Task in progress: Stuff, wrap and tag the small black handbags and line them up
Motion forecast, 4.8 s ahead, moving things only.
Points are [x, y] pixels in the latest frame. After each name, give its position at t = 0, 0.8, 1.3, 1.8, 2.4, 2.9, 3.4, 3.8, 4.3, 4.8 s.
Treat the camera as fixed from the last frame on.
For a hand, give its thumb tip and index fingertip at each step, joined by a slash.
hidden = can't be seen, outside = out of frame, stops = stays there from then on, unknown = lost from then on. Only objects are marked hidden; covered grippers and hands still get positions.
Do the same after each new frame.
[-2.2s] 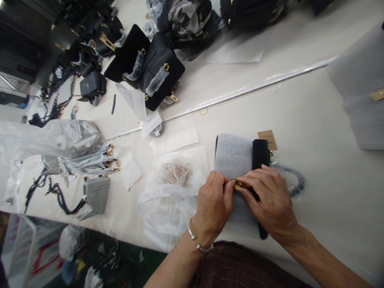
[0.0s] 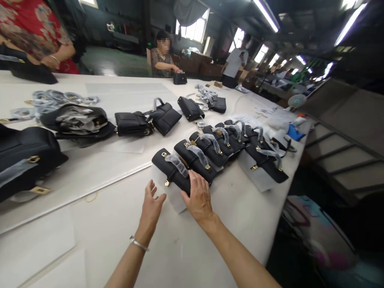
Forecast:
small black handbag with gold clasp: [133, 124] [133, 124] [133, 124] [124, 127] [133, 260] [126, 269] [140, 278] outside [145, 276] [162, 278]
crumpled stuffing paper: hidden hidden hidden hidden [148, 257] [141, 261] [129, 248] [139, 249] hidden hidden
left hand: [167, 190]/[154, 179] [128, 199]/[130, 198] [132, 206]/[126, 191] [136, 206]/[129, 191] [107, 250]/[127, 229] outside [94, 251]/[93, 239] [136, 263]/[142, 253] [141, 248]/[142, 257] [146, 249]/[144, 258]

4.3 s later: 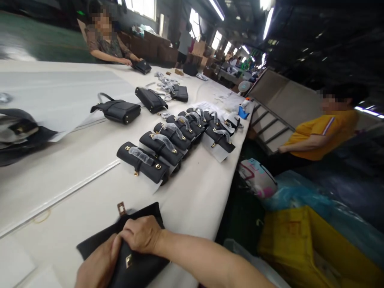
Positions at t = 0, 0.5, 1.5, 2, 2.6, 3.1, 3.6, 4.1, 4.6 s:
small black handbag with gold clasp: [129, 256] [145, 251] [133, 260] [130, 265] [125, 272] [128, 256] stops
white foam wrapping sheet: hidden hidden hidden hidden hidden outside [146, 267] [145, 262] [137, 260]
right hand: [121, 231]/[127, 229] [125, 238]/[136, 239] [126, 255]/[130, 243] unknown

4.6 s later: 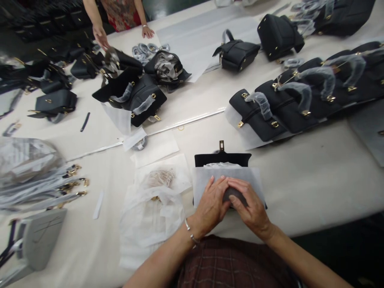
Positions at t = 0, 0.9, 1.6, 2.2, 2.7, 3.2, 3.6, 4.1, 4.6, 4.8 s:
small black handbag with gold clasp: [223, 176] [223, 176] [223, 176] [223, 176] [223, 176] [224, 181] [226, 193] [226, 189] [224, 186] [222, 184]
white foam wrapping sheet: [229, 184] [226, 184] [225, 186] [226, 187] [223, 188] [229, 189] [228, 198] [228, 193] [226, 190] [222, 189]
left hand: [228, 199]/[231, 185] [224, 184]/[224, 186] [227, 189]/[226, 186] [225, 190]/[225, 190] [231, 204]/[231, 197] [237, 215]/[231, 194] [237, 217]/[231, 200] [240, 207]/[230, 193] [237, 192]/[232, 175] [233, 188]/[231, 178]
right hand: [232, 196]/[228, 185] [232, 185]/[228, 184] [230, 186]/[227, 187] [230, 186]/[227, 187] [232, 185]/[227, 176] [217, 147]/[217, 145] [222, 195]/[218, 194] [226, 172]/[225, 171] [221, 165]/[220, 165] [223, 176]/[222, 176]

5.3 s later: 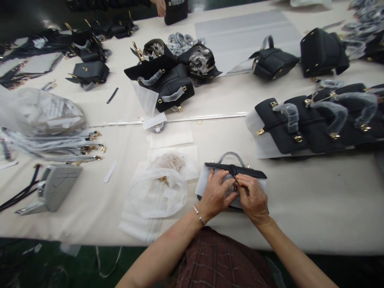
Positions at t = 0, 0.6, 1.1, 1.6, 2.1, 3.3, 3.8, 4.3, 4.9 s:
small black handbag with gold clasp: [233, 184] [233, 189] [235, 193] [235, 193] [234, 193] [233, 186] [232, 186] [234, 186] [237, 191]
white foam wrapping sheet: [232, 189] [231, 195] [233, 200] [230, 199] [230, 201] [229, 191] [229, 192] [230, 192] [237, 198]
left hand: [236, 193]/[234, 182] [232, 203]/[237, 196] [234, 205]/[236, 201] [234, 205]/[236, 199] [234, 204]/[237, 200] [236, 198]/[233, 183] [235, 199]/[235, 196] [234, 199]/[234, 198] [208, 180]/[208, 170]
right hand: [238, 183]/[235, 181] [240, 188]/[235, 187] [240, 203]/[234, 196] [238, 197]/[234, 193] [240, 196]/[235, 195] [237, 191]/[234, 191] [237, 190]/[234, 191] [237, 188]/[237, 194] [268, 200]/[266, 190]

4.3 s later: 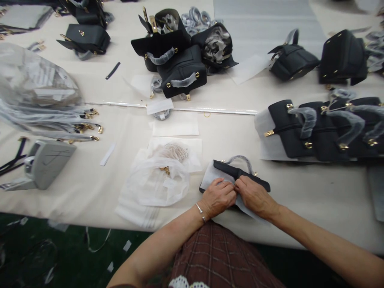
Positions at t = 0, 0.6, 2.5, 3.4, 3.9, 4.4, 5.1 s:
small black handbag with gold clasp: [236, 184] [240, 189] [250, 181] [250, 181] [250, 181] [250, 181] [254, 179]
white foam wrapping sheet: [233, 190] [240, 196] [243, 194] [243, 194] [243, 194] [243, 194] hidden
brown paper hang tag with string: hidden hidden [163, 168] [195, 202] [237, 246] [225, 233] [238, 194]
left hand: [236, 196]/[234, 195] [212, 175]/[212, 166] [164, 172]/[162, 173] [229, 239]/[223, 237] [246, 251]/[244, 229] [234, 226]/[234, 225] [245, 166]/[247, 169]
right hand: [239, 186]/[238, 191] [268, 200]/[266, 191] unknown

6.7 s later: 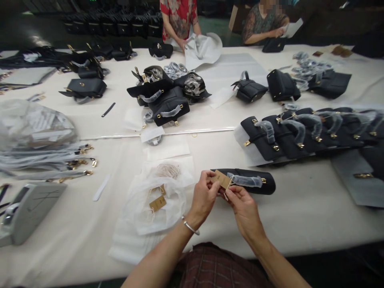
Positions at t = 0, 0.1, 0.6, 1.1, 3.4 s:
small black handbag with gold clasp: [243, 183] [243, 183] [237, 175] [236, 168] [263, 133]
white foam wrapping sheet: hidden hidden [233, 189] [234, 175] hidden
brown paper hang tag with string: [221, 179] [219, 176] [218, 151] hidden hidden
left hand: [219, 183]/[214, 176] [214, 176]/[211, 169] [208, 175]/[199, 159] [215, 162]/[210, 157] [218, 146]/[219, 136]
right hand: [228, 189]/[231, 189] [235, 191]/[236, 191] [256, 185]/[268, 166] [253, 157]/[255, 157] [272, 122]/[267, 121]

